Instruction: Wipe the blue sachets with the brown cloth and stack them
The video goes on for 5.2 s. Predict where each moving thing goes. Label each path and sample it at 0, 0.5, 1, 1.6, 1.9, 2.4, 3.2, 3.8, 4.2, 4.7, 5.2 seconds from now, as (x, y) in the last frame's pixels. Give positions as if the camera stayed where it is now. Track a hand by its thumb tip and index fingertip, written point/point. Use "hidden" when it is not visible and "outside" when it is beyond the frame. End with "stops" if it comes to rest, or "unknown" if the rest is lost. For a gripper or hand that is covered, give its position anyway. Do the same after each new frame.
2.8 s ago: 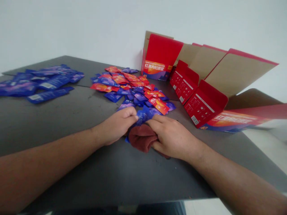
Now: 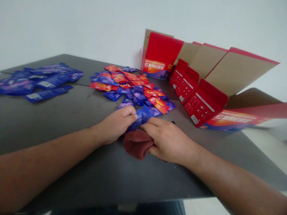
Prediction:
brown cloth: (138, 143) (152, 116) (152, 118) (154, 114) (170, 106) (159, 127) (160, 121) (150, 120) (155, 114) (150, 120) (145, 129)
blue sachet: (138, 119) (137, 131) (138, 132) (137, 129) (139, 121) (125, 130) (140, 128) (137, 133) (139, 130) (136, 134) (141, 114)
left hand: (138, 117)/(133, 121) (140, 120)/(136, 122) (140, 119)/(135, 122) (139, 119)/(134, 121) (139, 113)/(138, 113) (142, 119)/(141, 132) (139, 118)/(136, 121) (138, 118)/(135, 121) (139, 119)/(135, 122) (139, 119)/(136, 123) (137, 116)/(133, 117)
right hand: (149, 141)/(144, 135) (157, 120)/(151, 111) (156, 123)/(152, 117) (158, 119)/(153, 111) (168, 98)/(166, 96) (155, 132)/(151, 124) (154, 116)/(152, 113) (158, 125)/(158, 121) (159, 121)/(157, 114) (158, 124)/(156, 118) (153, 133)/(151, 127)

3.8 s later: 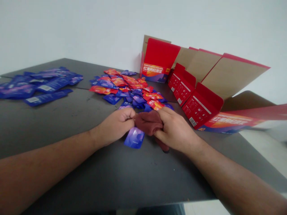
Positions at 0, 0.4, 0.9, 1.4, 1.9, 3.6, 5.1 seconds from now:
brown cloth: (148, 123) (153, 116) (148, 123) (143, 131) (141, 137) (150, 121) (152, 121)
blue sachet: (135, 136) (137, 132) (135, 137) (139, 117) (138, 119) (136, 136) (115, 93)
left hand: (137, 121)/(133, 124) (137, 122)/(134, 125) (138, 122)/(134, 125) (136, 118)/(132, 120) (137, 117)/(132, 118) (138, 121)/(134, 124) (111, 90)/(108, 91)
right hand: (156, 127)/(156, 123) (157, 123)/(155, 117) (156, 126)/(154, 121) (152, 135)/(150, 130) (150, 139)/(147, 133) (156, 124)/(153, 117) (155, 123)/(154, 121)

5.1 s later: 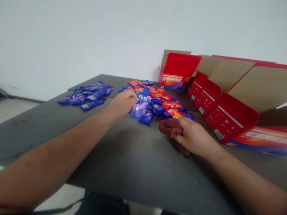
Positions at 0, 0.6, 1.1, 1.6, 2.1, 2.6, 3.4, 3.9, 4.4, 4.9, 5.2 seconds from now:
brown cloth: (172, 129) (170, 132) (168, 134) (168, 134) (168, 135) (167, 135) (167, 136) (168, 136) (164, 136) (168, 130) (167, 131)
blue sachet: (141, 103) (97, 79) (91, 85) hidden hidden hidden hidden hidden hidden hidden hidden
blue sachet: (146, 118) (146, 118) (146, 118) (146, 118) (146, 118) (148, 119) (146, 122) (153, 122) (161, 123) (159, 139) (156, 139)
left hand: (138, 101)/(136, 102) (93, 76)/(90, 76) (88, 86)/(85, 85) (86, 95)/(87, 93) (143, 115)/(141, 114) (155, 116)/(145, 110) (148, 116)/(142, 117) unknown
right hand: (175, 132)/(174, 129) (175, 135)/(175, 133) (175, 136)/(173, 134) (174, 137)/(174, 135) (175, 140)/(172, 134) (175, 141)/(173, 135) (175, 142)/(173, 136) (177, 141)/(176, 137) (173, 140)/(171, 132) (174, 136)/(173, 132) (174, 137)/(173, 133)

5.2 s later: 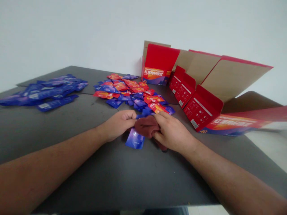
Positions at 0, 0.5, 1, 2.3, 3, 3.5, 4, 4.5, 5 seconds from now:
brown cloth: (147, 127) (145, 130) (150, 121) (146, 128) (144, 132) (148, 125) (145, 132) (143, 134) (148, 126)
blue sachet: (136, 137) (135, 141) (137, 136) (135, 139) (133, 140) (135, 137) (133, 140) (131, 141) (135, 137)

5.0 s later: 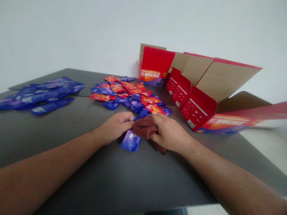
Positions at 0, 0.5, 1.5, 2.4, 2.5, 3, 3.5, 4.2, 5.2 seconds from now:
brown cloth: (145, 127) (141, 135) (146, 126) (140, 137) (142, 133) (145, 127) (141, 135) (143, 130) (149, 122)
blue sachet: (132, 139) (129, 143) (132, 139) (127, 144) (130, 142) (132, 139) (129, 144) (131, 141) (133, 138)
right hand: (152, 133)/(150, 129) (151, 136)/(149, 132) (153, 132)/(152, 128) (151, 137)/(149, 132) (151, 136)/(150, 131) (152, 133)/(150, 127) (151, 136)/(150, 131) (152, 134)/(150, 129) (153, 128)/(148, 120)

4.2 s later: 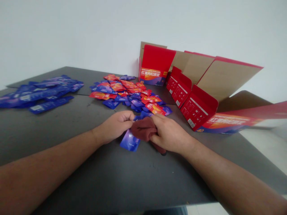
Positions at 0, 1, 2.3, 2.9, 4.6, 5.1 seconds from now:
brown cloth: (143, 128) (149, 121) (148, 122) (149, 121) (146, 125) (148, 123)
right hand: (152, 133)/(150, 127) (153, 127)/(148, 119) (153, 127)/(148, 119) (153, 127)/(148, 119) (151, 129)/(149, 122) (152, 128)/(151, 122)

